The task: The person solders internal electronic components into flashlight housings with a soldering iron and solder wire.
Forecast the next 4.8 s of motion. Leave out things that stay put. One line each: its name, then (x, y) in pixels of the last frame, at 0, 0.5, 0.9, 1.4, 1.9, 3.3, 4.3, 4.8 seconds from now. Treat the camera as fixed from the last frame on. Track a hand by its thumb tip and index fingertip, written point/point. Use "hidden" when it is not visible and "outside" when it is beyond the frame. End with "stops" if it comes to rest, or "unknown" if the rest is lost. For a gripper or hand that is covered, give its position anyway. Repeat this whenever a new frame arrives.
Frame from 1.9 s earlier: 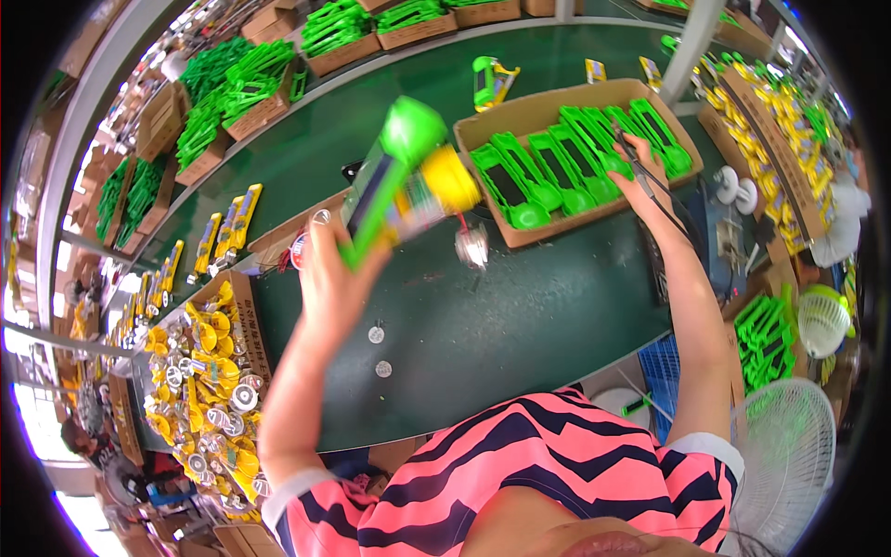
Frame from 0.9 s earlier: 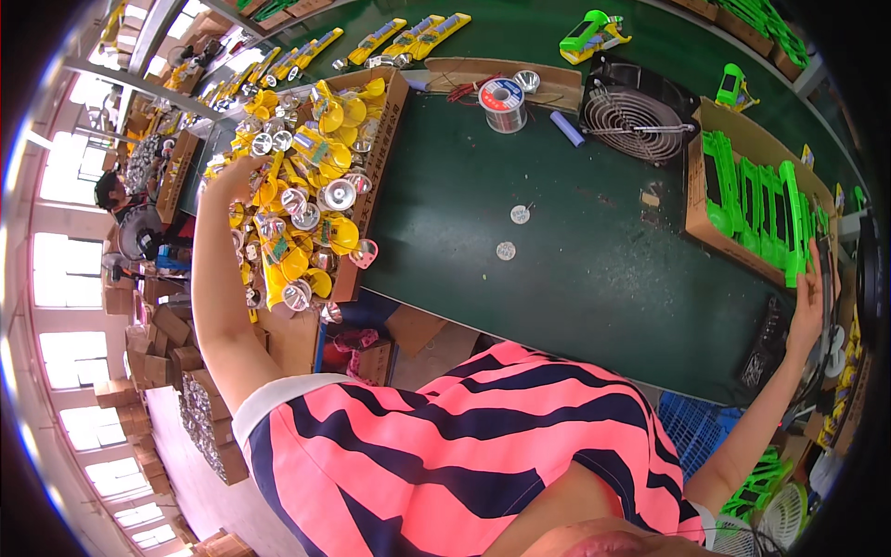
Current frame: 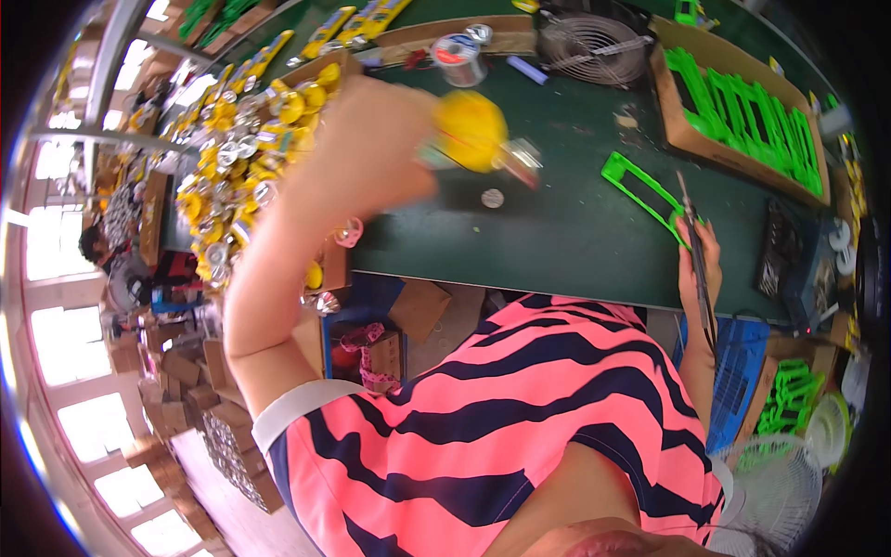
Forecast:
soldering iron: (695, 251) (678, 246) (668, 243) (669, 275) (665, 250) (682, 266) (708, 259) (695, 244)
green flashlight housing half: (645, 195) (643, 195) (632, 198) (628, 238) (613, 238) (623, 239) (597, 222) (597, 222)
yellow flashlight housing half with circuit board: (452, 128) (607, 245) (604, 247) (614, 250) stops
left hand: (408, 155)/(418, 128) (608, 269)/(617, 261) (608, 246)/(613, 243) (578, 220)/(582, 219) (569, 222)/(572, 222) (563, 222)/(566, 220) (602, 230)/(603, 229) (600, 229)/(602, 229)
right hand: (684, 246)/(693, 224) (669, 255)/(685, 233) (660, 248)/(672, 228) (649, 281)/(663, 261) (656, 246)/(655, 240) (656, 280)/(683, 248) (692, 264)/(703, 248) (676, 243)/(678, 235)

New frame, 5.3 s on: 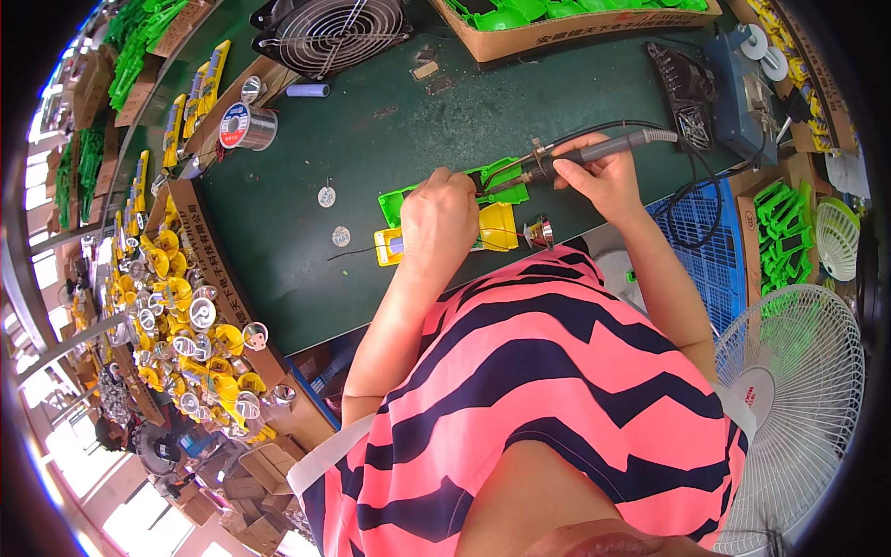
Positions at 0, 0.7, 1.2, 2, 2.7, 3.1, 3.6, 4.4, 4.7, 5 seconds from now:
soldering iron: (582, 155) (509, 206) (527, 167) (578, 217) (593, 217) (590, 214) (587, 216) (584, 217) (581, 216) (599, 206)
green flashlight housing half: (457, 192) (457, 192) (444, 164) stops
yellow flashlight housing half with circuit board: (447, 237) (447, 237) (446, 211) (447, 210) (451, 215) (450, 210) stops
left hand: (467, 192)/(470, 191) (467, 196)/(466, 197) (475, 219)/(477, 213) (462, 219)/(459, 218) (460, 216)/(455, 212) (465, 215)/(448, 216) (441, 240)/(449, 214) (467, 226)/(473, 216) stops
right hand: (556, 167)/(556, 156) (504, 261)/(507, 194) (513, 211)/(508, 155) (561, 222)/(572, 202) (579, 219)/(587, 199) (579, 222)/(589, 202) (571, 218)/(576, 203) (563, 220)/(570, 205) (563, 220)/(572, 204) (583, 210)/(590, 190)

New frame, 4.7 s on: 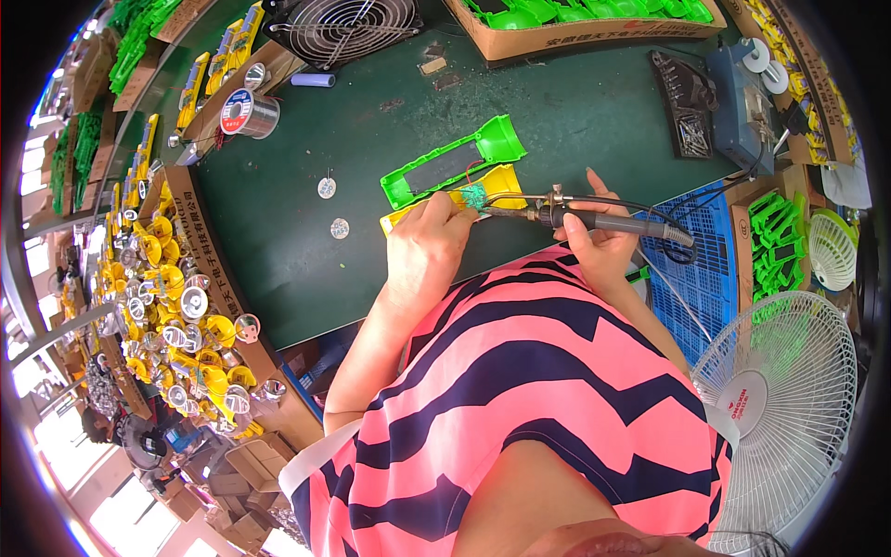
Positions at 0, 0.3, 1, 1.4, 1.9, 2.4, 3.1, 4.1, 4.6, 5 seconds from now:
soldering iron: (582, 219) (600, 210) (687, 104) outside outside outside (649, 5) (714, 88) (635, 19) (617, 146)
green flashlight housing half: (452, 162) (452, 162) (441, 163) (398, 139) (222, 26) (234, 10) (248, 3) stops
yellow flashlight housing half with circuit board: (454, 203) (455, 204) (459, 205) (420, 164) (235, 21) (249, 5) (255, 1) stops
green flashlight housing half: hidden hidden hidden hidden outside outside outside outside (570, 4) (532, 176)
yellow flashlight housing half with circuit board: hidden hidden (239, 45) (239, 45) (239, 45) (239, 45) (165, 86) (456, 229) (462, 233) (462, 225)
left hand: (467, 224)/(473, 216) (468, 225)/(474, 217) (384, 212)/(379, 187) (369, 212)/(325, 204) (235, 30)/(207, 43) (261, 27)/(252, 25) (130, 95)/(123, 81) (466, 228)/(465, 211) (446, 222)/(440, 217) (443, 199)/(433, 180)
right hand: (564, 222)/(574, 207) (584, 213)/(592, 194) (675, 104)/(682, 88) (561, 6)/outside (560, 14)/outside (557, 10)/outside (616, 49)/outside (664, 83)/(694, 62) (578, 34)/outside (594, 160)/(602, 131)

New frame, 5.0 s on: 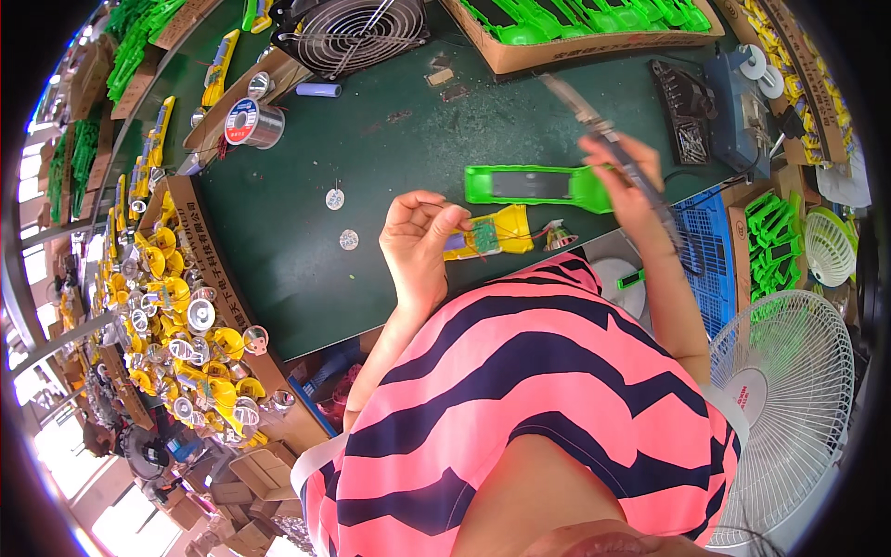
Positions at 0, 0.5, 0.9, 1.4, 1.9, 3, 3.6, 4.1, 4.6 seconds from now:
soldering iron: (620, 156) (587, 204) (570, 186) (563, 183) (573, 188) (596, 190) (601, 189) (596, 188) (566, 184)
green flashlight housing half: (537, 187) (509, 195) (509, 195) (509, 195) (509, 195) (511, 196) (515, 196) (515, 192) (484, 190)
left hand: (454, 211)/(444, 192) (456, 192)/(458, 187) (462, 198)/(459, 201) (456, 197)/(456, 199) (453, 199)/(453, 199) (456, 195)/(455, 196) (456, 197)/(456, 197) (490, 249)/(506, 236) (496, 238)/(501, 231)
right hand: (597, 169)/(605, 142) (560, 212)/(572, 191) (561, 185)/(561, 179) (552, 183)/(549, 178) (564, 187)/(562, 180) (582, 195)/(586, 178) (577, 214)/(593, 177) (576, 216)/(592, 177) (549, 209)/(560, 164)

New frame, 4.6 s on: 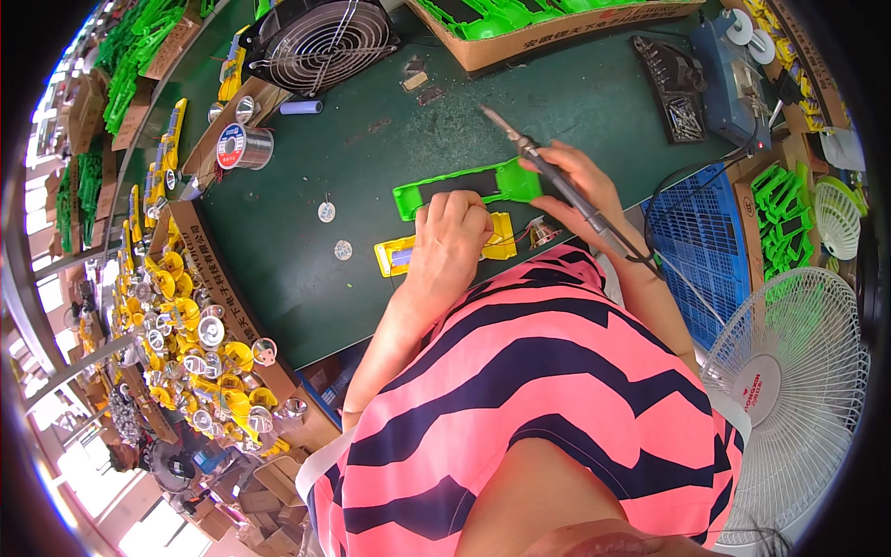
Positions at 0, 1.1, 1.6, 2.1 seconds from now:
soldering iron: (553, 174) (563, 173) (601, 160) (556, 181)
green flashlight housing half: (468, 188) (442, 203) stops
left hand: (486, 235)/(490, 228) (461, 211)/(464, 208) (484, 205)/(480, 196) (497, 206)/(492, 188)
right hand: (538, 201)/(543, 154) (549, 185)/(548, 171) (596, 166)/(591, 150) (534, 236)/(545, 167)

